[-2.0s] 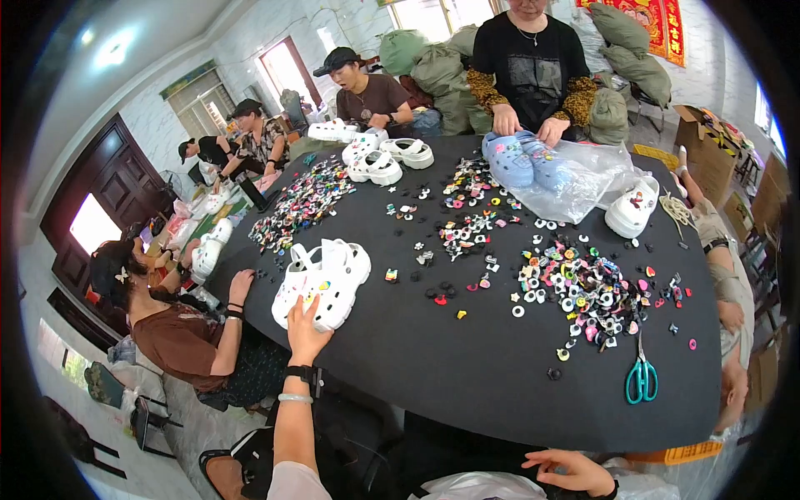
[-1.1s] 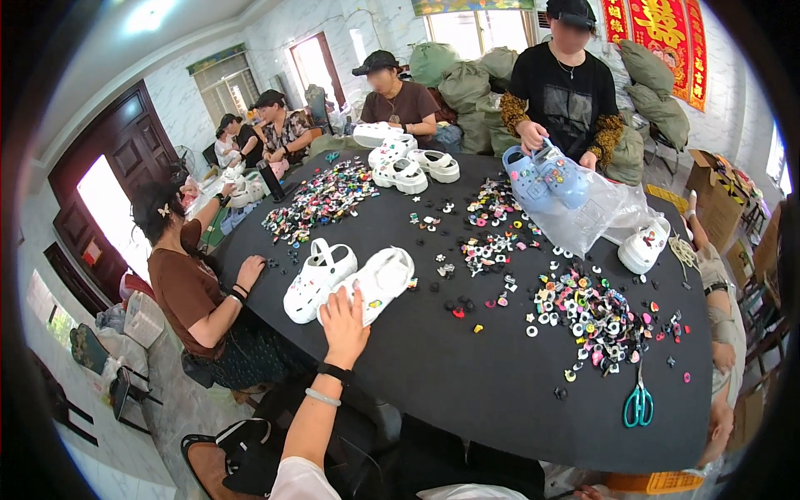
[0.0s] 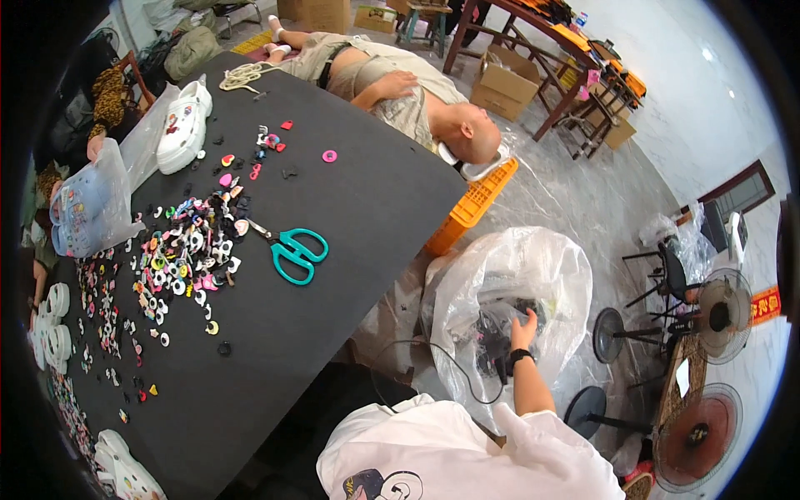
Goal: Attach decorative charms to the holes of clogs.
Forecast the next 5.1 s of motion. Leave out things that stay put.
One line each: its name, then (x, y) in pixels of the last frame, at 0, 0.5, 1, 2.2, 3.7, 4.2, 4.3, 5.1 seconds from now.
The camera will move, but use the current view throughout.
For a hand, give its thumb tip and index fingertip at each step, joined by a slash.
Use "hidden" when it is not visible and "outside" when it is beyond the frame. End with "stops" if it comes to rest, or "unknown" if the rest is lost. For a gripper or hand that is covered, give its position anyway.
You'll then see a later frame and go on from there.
black clog with pink cartoon charm: hidden hidden hidden hidden (458, 267) (153, 452) (147, 472) (183, 453)
black clog with MVP charm: hidden hidden hidden hidden (667, 5) hidden hidden (103, 458)
small clear plastic bag: hidden hidden hidden (497, 324) (686, 183) hidden hidden (134, 390)
left hand: (122, 462)/(100, 457) (131, 473)/(107, 470) (133, 473)/(112, 469) unknown
right hand: (512, 318)/(527, 308) (500, 348)/(516, 333) (552, 322)/(557, 321) (476, 334)/(507, 308) (647, 179)/(627, 170) unknown

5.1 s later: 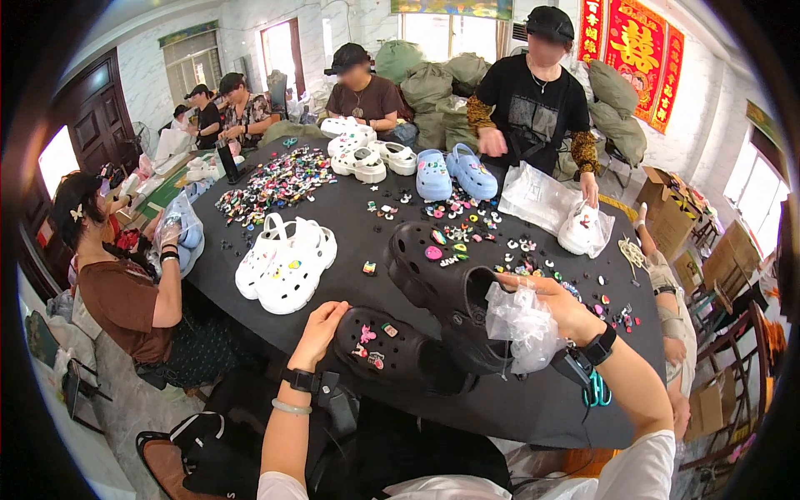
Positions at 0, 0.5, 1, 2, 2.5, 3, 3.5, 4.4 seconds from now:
black clog with pink cartoon charm: (398, 352) (383, 373) (378, 377) (402, 348) (385, 343) (397, 338) stops
black clog with MVP charm: (452, 290) (434, 318) (428, 342) (491, 294) (464, 334) stops
small clear plastic bag: (522, 325) (495, 357) (478, 355) (505, 327) (486, 383) (556, 401) (447, 412) (384, 406)
rainbow-colored charm: (460, 247) (435, 289) hidden hidden (458, 292) stops
left hand: (341, 304)/(347, 307) (349, 305)/(356, 312) (336, 321)/(338, 317) (394, 354)/(361, 328) (368, 361)/(359, 320) (389, 380)/(365, 339) (446, 479)/(411, 383) (368, 424)/(368, 393)
right hand: (518, 296)/(497, 276) (506, 333)/(476, 306) (477, 343)/(459, 322) (517, 317)/(508, 292) (504, 366)/(491, 334) (576, 365)/(567, 359) (459, 408)/(470, 378) (412, 436)/(395, 425)

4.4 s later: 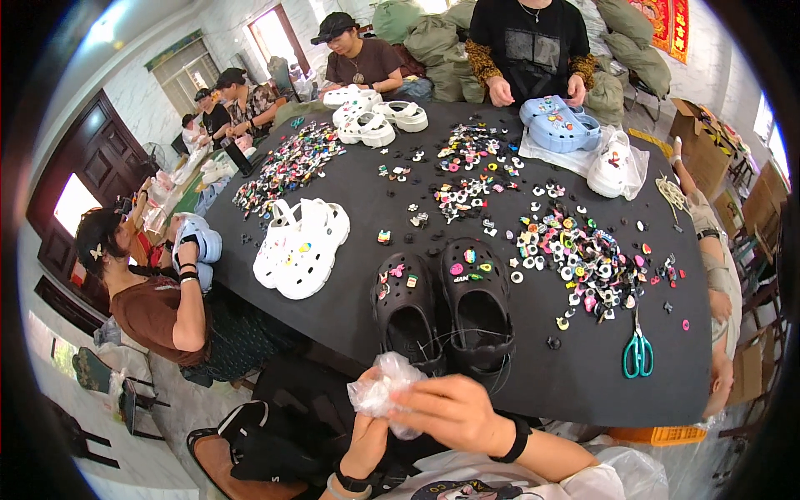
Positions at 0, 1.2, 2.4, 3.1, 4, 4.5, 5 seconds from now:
small clear plastic bag: (388, 392) (416, 336) hidden (407, 337) stops
teal-handled scissors: (638, 349) (638, 349) (638, 349) (636, 349) (544, 410) (489, 416) (496, 414)
thin plastic tie string: (462, 344) (462, 344) (487, 388) (440, 355) (417, 399) (405, 403) (407, 403)
left hand: (376, 411)/(380, 375) (406, 328)/(411, 324) (441, 348)/(443, 333) (401, 392)/(409, 393) (419, 449)/(425, 445) (408, 446)/(413, 443) (407, 443)/(412, 442)
right hand: (419, 424)/(396, 415) (506, 392)/(508, 358) (496, 411)/(494, 404) (638, 372)/(647, 356) (549, 451)/(524, 400) (504, 414)/(462, 422) (507, 410)/(469, 416)

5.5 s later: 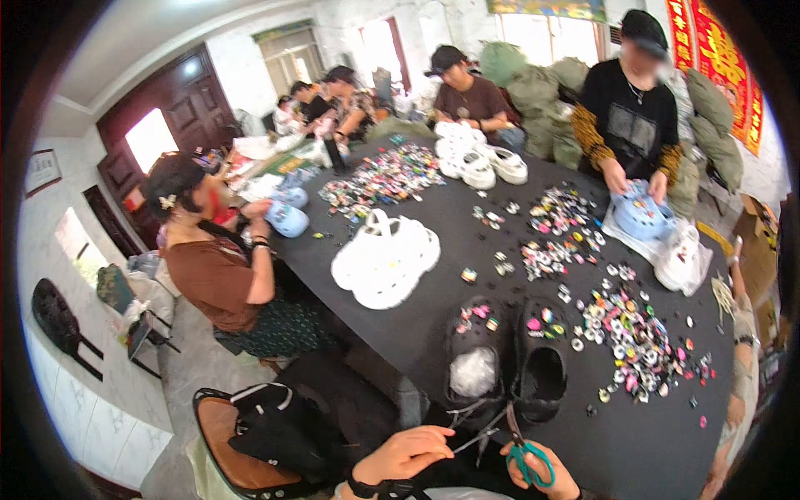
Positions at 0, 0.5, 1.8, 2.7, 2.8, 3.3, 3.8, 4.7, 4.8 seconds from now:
black clog with pink cartoon charm: (476, 359) (476, 359) (476, 359) (472, 350) (471, 349) (469, 345) (486, 333) (497, 342) (503, 352)
black clog with MVP charm: (542, 359) (542, 359) (542, 359) (542, 359) (542, 359) (542, 359) (540, 359) (467, 397) (484, 410)
small clear plastic bag: (474, 372) (474, 372) (474, 372) (474, 372) (474, 372) hidden hidden (463, 312) (476, 318)
teal-handled scissors: (525, 455) (534, 450) (565, 434) (650, 444) stops
thin plastic tie string: (472, 432) (365, 400) hidden hidden hidden hidden hidden hidden hidden
rainbow-colored charm: (542, 315) (542, 315) (542, 315) (542, 315) (542, 315) (542, 315) (552, 316) (489, 411) (498, 425)
green avocado charm: (553, 328) (553, 328) (553, 328) (553, 328) (553, 328) (553, 328) (558, 331) (473, 415) (483, 427)
left hand: (442, 455)/(449, 453) (340, 431)/(344, 433) outside (485, 387)/(482, 359) (491, 385)/(482, 358) (499, 377)/(470, 369) (504, 375)/(483, 363) (454, 359)/(455, 345) (458, 366)/(463, 353)
right hand: (526, 454)/(502, 451) (536, 455)/(520, 447) (569, 428)/(552, 417) (648, 455)/(666, 430) (650, 459)/(669, 434) (642, 461)/(661, 438) (526, 428)/(555, 396) (525, 450)/(536, 416) (540, 438)/(559, 404)

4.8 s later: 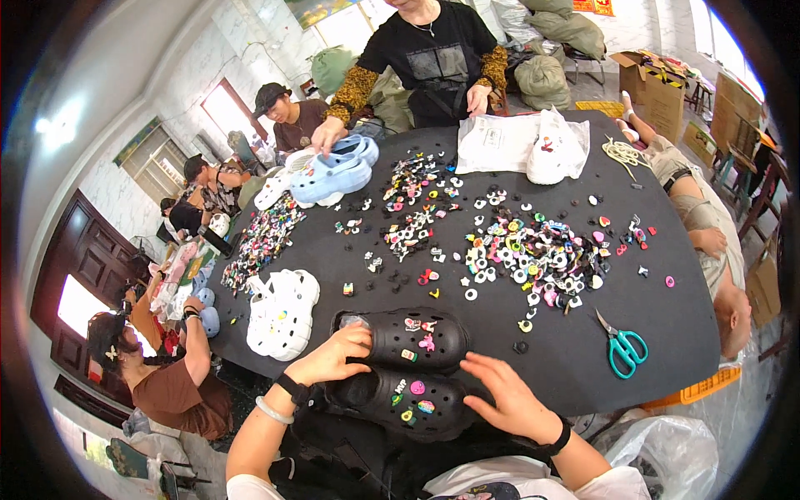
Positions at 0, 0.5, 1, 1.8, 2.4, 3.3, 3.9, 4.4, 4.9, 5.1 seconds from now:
black clog with pink cartoon charm: (402, 339) (413, 334) (409, 330) (407, 327) (443, 352) (451, 355) stops
black clog with MVP charm: (400, 400) (401, 393) (394, 392) (392, 387) stops
small clear plastic bag: (354, 325) (370, 313) (366, 317) (367, 317) (409, 318) (424, 318) stops
rainbow-colored charm: (425, 406) (422, 402) (422, 410) (426, 404) (399, 417) (391, 420) (384, 419) hidden hidden hidden
green avocado charm: (408, 415) (401, 407) (403, 415) (406, 409) (380, 407) stops
left hand: (366, 371)/(362, 359) (372, 359)/(376, 338) (288, 359)/(289, 349) (419, 432)/(351, 400) (411, 430)/(359, 376) (410, 419)/(362, 390) (394, 417)/(378, 404) (373, 416)/(371, 402) (375, 415)/(366, 400) (381, 419)/(375, 416)
right hand: (469, 402)/(467, 364) (454, 431)/(463, 374) (457, 432)/(461, 384) (468, 326)/(466, 303) (492, 403)/(494, 351) (493, 413)/(502, 365) (494, 412)/(503, 364) (485, 420)/(503, 369) stops

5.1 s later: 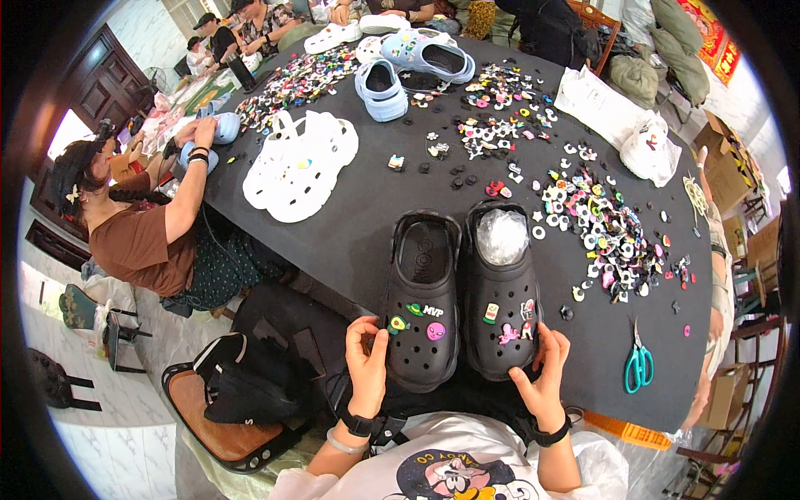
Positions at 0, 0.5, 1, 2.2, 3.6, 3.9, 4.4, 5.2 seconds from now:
rainbow-colored charm: hidden hidden (503, 380) (517, 362) (574, 311) stops
green avocado charm: (398, 324) (398, 324) (398, 324) (390, 311) hidden hidden hidden (455, 394)
left hand: (384, 332)/(378, 326) (429, 385)/(419, 370) (402, 334)/(381, 330) (385, 312)/(383, 308) (410, 342)/(394, 330) (413, 321)/(407, 301) (419, 317)/(417, 303) (444, 396)/(451, 381)
right hand: (505, 371)/(544, 326) (478, 412)/(474, 381) (504, 387)/(501, 377) (517, 367)/(513, 363) (574, 320)/(573, 324) (570, 318)/(570, 324) (576, 327)/(574, 331) (458, 386)/(436, 395)

